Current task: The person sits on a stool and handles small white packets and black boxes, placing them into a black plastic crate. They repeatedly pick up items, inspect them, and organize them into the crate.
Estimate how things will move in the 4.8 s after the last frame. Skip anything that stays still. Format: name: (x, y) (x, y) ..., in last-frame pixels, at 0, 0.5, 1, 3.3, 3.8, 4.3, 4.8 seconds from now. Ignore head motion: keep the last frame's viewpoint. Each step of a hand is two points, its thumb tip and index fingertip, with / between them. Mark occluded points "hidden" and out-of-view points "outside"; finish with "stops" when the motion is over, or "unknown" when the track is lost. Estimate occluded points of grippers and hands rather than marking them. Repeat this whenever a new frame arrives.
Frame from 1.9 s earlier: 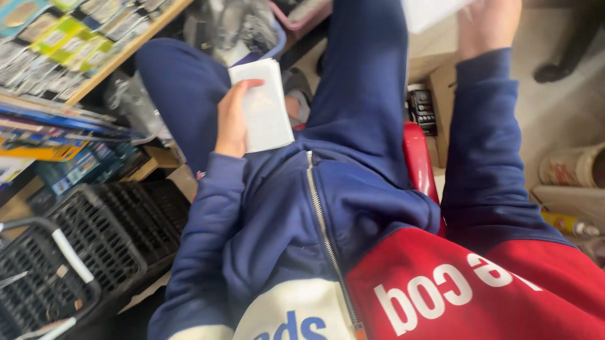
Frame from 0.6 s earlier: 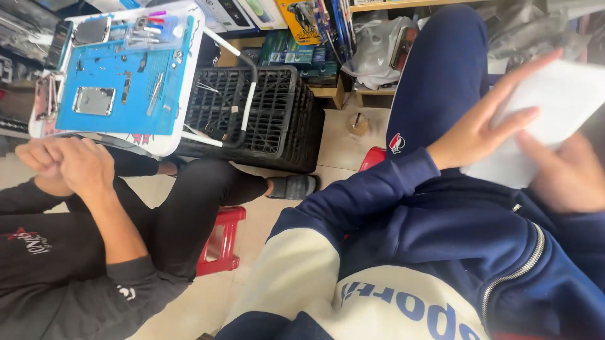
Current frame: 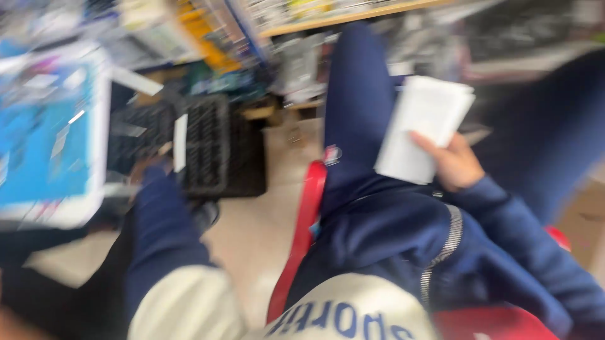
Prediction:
stack of white packets: (423, 129) (423, 130) (423, 132) (434, 128) (437, 127) (437, 127) (441, 122)
small dark and gold lighter: hidden hidden hidden hidden (360, 111) (214, 141) (216, 145)
left hand: (167, 160)/(160, 165) (179, 146)/(170, 146) (170, 155)/(156, 152) unknown
right hand: (409, 134)/(412, 122) (414, 132)/(411, 126) (417, 134)/(412, 130) (427, 121)/(424, 119) (431, 122)/(426, 117) (431, 119)/(428, 117) (434, 112)/(430, 112)

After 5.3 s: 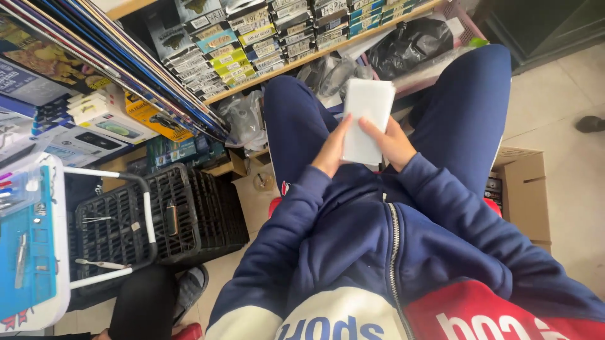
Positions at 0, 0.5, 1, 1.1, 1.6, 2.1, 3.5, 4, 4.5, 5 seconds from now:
stack of white packets: (367, 121) (362, 129) (360, 133) (360, 133) (358, 133) (363, 138) (366, 138) (359, 133) (359, 141) (357, 141)
black screen protector with gold print: hidden hidden hidden hidden hidden hidden (395, 88) (425, 79) (384, 100) (382, 102)
left hand: (353, 110)/(363, 113) (363, 120)/(357, 113) (350, 113)/(345, 112) (350, 112)/(344, 110) (344, 117)/(327, 102) (368, 131)/(369, 128) (372, 132)/(372, 132) (363, 123)/(361, 126) (364, 121)/(363, 132) (356, 124)/(363, 124)
right hand: (356, 115)/(360, 112) (371, 112)/(376, 105) (370, 114)/(373, 103) (371, 115)/(375, 102) (392, 108)/(395, 86) (391, 101)/(386, 96) (399, 91)/(397, 101) (441, 78)/(434, 79) (400, 93)/(420, 64) (391, 96)/(392, 73)

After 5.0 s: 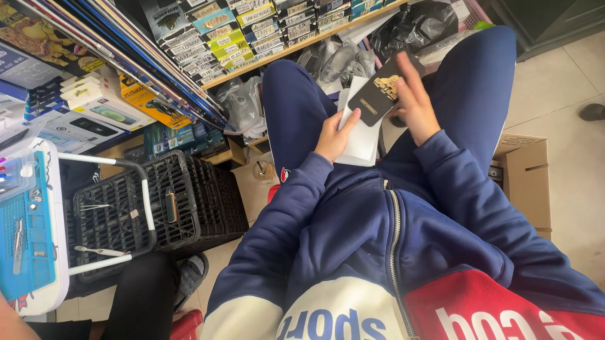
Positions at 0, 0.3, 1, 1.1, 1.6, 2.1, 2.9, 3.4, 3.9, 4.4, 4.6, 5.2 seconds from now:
black screen protector with gold print: (385, 89) (379, 84) (385, 90) (387, 89) (382, 87) (374, 81) (370, 80) (367, 77) (379, 83) (383, 87) (380, 87) (385, 87)
left hand: (358, 112)/(365, 112) (353, 109)/(359, 112) (357, 112)/(364, 112) (358, 112)/(364, 111) (361, 104)/(361, 118) (355, 100)/(358, 112) (355, 98)/(358, 109) (350, 100)/(355, 110) (352, 109)/(359, 110) (356, 110)/(363, 111) (360, 106)/(361, 119) (363, 106)/(364, 120)
right hand: (395, 82)/(395, 58) (369, 114)/(356, 95) (397, 81)/(398, 58) (395, 84)/(403, 56) (394, 84)/(403, 57) (374, 101)/(368, 83) (381, 95)/(373, 84) (361, 120)/(349, 117) (378, 102)/(373, 79) (395, 84)/(404, 55) (366, 113)/(358, 98) (375, 101)/(369, 82)

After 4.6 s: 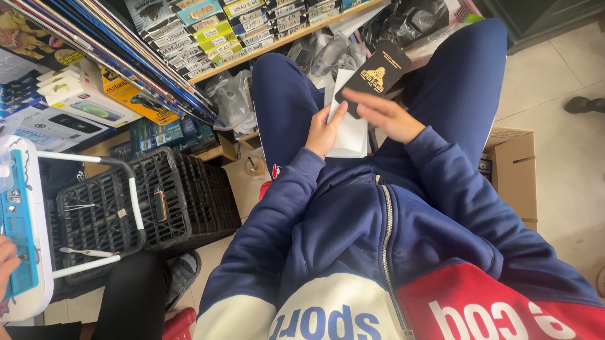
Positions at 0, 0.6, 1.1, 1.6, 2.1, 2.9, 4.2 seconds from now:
right hand: (358, 105)/(350, 91) (367, 94)/(361, 74) (363, 102)/(354, 87) (360, 112)/(349, 93) (360, 115)/(349, 96) (398, 76)/(406, 46) (369, 86)/(367, 67)

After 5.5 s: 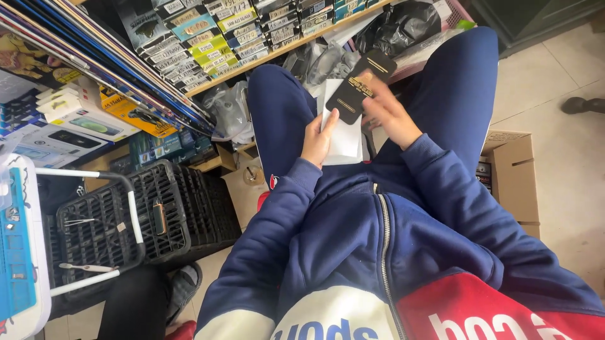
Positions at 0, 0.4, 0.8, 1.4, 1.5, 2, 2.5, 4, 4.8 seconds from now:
black screen protector with gold print: (361, 87) (365, 87) (364, 88) (370, 92) (372, 93) (371, 96) (368, 92) (354, 83) (367, 89)
left hand: (338, 110)/(344, 111) (344, 105)/(348, 118) (345, 107)/(348, 122) (348, 110)/(350, 124) (349, 113)/(352, 121) (350, 111)/(351, 126) (349, 109)/(350, 125) (338, 102)/(343, 114) (347, 107)/(350, 119)
right hand: (364, 101)/(362, 77) (383, 88)/(391, 59) (363, 103)/(359, 80) (369, 100)/(366, 78) (384, 87)/(389, 60) (377, 91)/(377, 69) (368, 100)/(367, 77) (361, 107)/(350, 99) (385, 86)/(393, 59)

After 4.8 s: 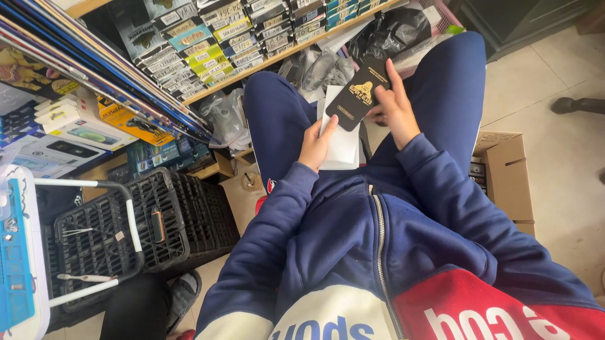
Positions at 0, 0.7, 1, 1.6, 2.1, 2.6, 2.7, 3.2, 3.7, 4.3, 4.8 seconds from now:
black screen protector with gold print: (360, 93) (360, 94) (363, 96) (363, 95) (362, 95) (358, 91) (358, 92) (347, 85) (343, 85) (352, 90) (359, 93)
right hand: (378, 90)/(385, 64) (356, 109)/(355, 83) (366, 100)/(362, 80) (356, 108)/(350, 89) (352, 108)/(346, 92) (355, 109)/(347, 93) (371, 92)/(373, 69) (350, 114)/(339, 107) (344, 128)/(332, 116) (347, 120)/(336, 103) (361, 103)/(361, 78)

